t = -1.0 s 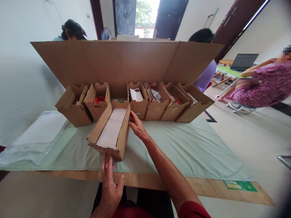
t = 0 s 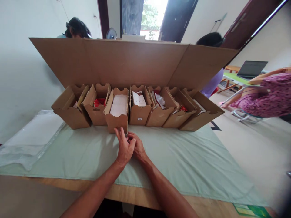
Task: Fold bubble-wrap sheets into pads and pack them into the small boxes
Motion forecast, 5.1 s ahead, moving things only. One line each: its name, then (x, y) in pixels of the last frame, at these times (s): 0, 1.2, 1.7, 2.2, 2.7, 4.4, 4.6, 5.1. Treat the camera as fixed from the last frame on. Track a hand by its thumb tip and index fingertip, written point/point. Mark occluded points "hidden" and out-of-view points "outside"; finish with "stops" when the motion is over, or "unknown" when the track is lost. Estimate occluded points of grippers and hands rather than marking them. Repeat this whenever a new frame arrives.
cardboard box with white padding: (117, 111) (120, 104) stops
cardboard box with red packet: (97, 105) (98, 106) (80, 150) (81, 150) (105, 148) hidden hidden (170, 128)
left hand: (133, 138)/(122, 126) (99, 114)/(102, 113) (56, 184)/(63, 181) (70, 194)/(53, 176) unknown
right hand: (127, 141)/(126, 136) (130, 137)/(130, 131) (128, 137)/(129, 132) (113, 141)/(116, 127) (124, 158)/(128, 142) unknown

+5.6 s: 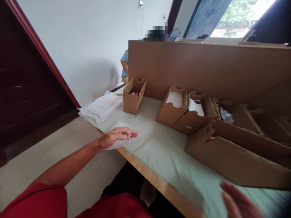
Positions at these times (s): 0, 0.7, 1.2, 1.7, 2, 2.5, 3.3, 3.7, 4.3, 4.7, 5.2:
bubble-wrap sheet: (119, 136) (183, 168) (175, 169) (175, 167) (173, 165) (171, 164) (193, 169) (192, 184) (191, 210) (191, 203) (194, 195)
left hand: (127, 136)/(128, 139) (166, 153)/(165, 145) (154, 164)/(157, 166) (158, 156)/(152, 158) (155, 155)/(152, 154) (153, 155)/(153, 147) (186, 166)/(178, 164) (188, 179)/(184, 175) (183, 186)/(181, 183) (187, 197)/(181, 183) (190, 187)/(185, 180)

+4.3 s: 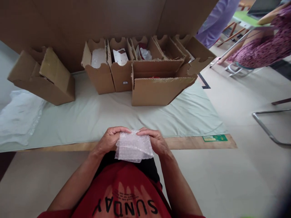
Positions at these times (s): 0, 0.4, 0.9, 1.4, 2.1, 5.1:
bubble-wrap sheet: (134, 147) (135, 141) (133, 135) (131, 121) (129, 121) (170, 80)
left hand: (127, 134)/(129, 132) (132, 139)/(131, 131) (129, 132)/(128, 128) (124, 117)/(121, 107) (129, 128)/(134, 125) (136, 91)/(130, 71)
right hand: (141, 136)/(137, 135) (146, 136)/(140, 129) (140, 135)/(136, 131) (145, 119)/(143, 115) (134, 118)/(135, 112) (207, 70)/(203, 70)

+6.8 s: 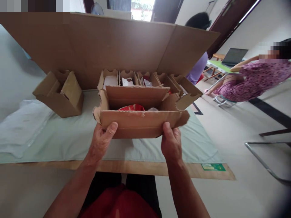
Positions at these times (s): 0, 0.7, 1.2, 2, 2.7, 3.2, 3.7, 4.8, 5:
cardboard box with red packet: (138, 114) (71, 125) (73, 120) (88, 91) stops
cardboard box with printed packet: (60, 94) (60, 94) (60, 94) (60, 94) (60, 89) (46, 111) (43, 129) (144, 111) (150, 108)
bubble-wrap sheet: (153, 110) (109, 108) (87, 107) (93, 85) (93, 82) stops
left hand: (116, 122)/(114, 114) (75, 153)/(66, 144) (89, 148)/(57, 141) (97, 110)/(76, 102) (67, 93)/(57, 85) (35, 126)/(34, 124) (29, 163)/outside (126, 123)/(121, 109) (131, 121)/(126, 105)
right hand: (166, 122)/(160, 113) (97, 109)/(99, 100) (94, 121)/(97, 110) (102, 121)/(100, 123) (102, 122)/(100, 125) (102, 121)/(100, 124) (82, 128)/(84, 110) (147, 130)/(155, 121) (152, 126)/(161, 118)

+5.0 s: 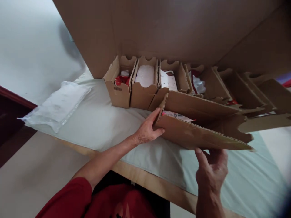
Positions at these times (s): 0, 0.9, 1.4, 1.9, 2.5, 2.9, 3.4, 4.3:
cardboard box with printed packet: (200, 123) (171, 116) stops
bubble-wrap sheet: hidden (60, 102) (58, 100) (101, 138) (141, 158) (143, 161) (142, 157) (142, 160)
left hand: (163, 131)/(160, 109) (61, 118)/(63, 111) (50, 110)/(55, 109) (119, 143)/(122, 143) (123, 163)/(128, 157) (124, 177)/(130, 164) (118, 169)/(124, 169) (116, 160)/(116, 156)

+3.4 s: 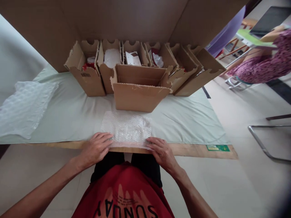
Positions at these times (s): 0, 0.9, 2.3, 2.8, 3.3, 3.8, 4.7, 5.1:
bubble-wrap sheet: (127, 130) (127, 131) (127, 132) (136, 137) (134, 142) (133, 135) (131, 131) (131, 130)
left hand: (108, 146)/(114, 145) (104, 138)/(105, 136) (106, 130)/(103, 125) (115, 118)/(115, 119) (115, 152)/(129, 145) (125, 148)/(128, 148) (123, 144)/(128, 138) (124, 148)/(127, 138)
right hand: (151, 148)/(145, 148) (151, 137)/(150, 140) (147, 133)/(150, 124) (149, 154)/(151, 138) (138, 163)/(135, 155) (142, 159)/(147, 142) (135, 138)/(139, 127) (140, 149)/(135, 139)

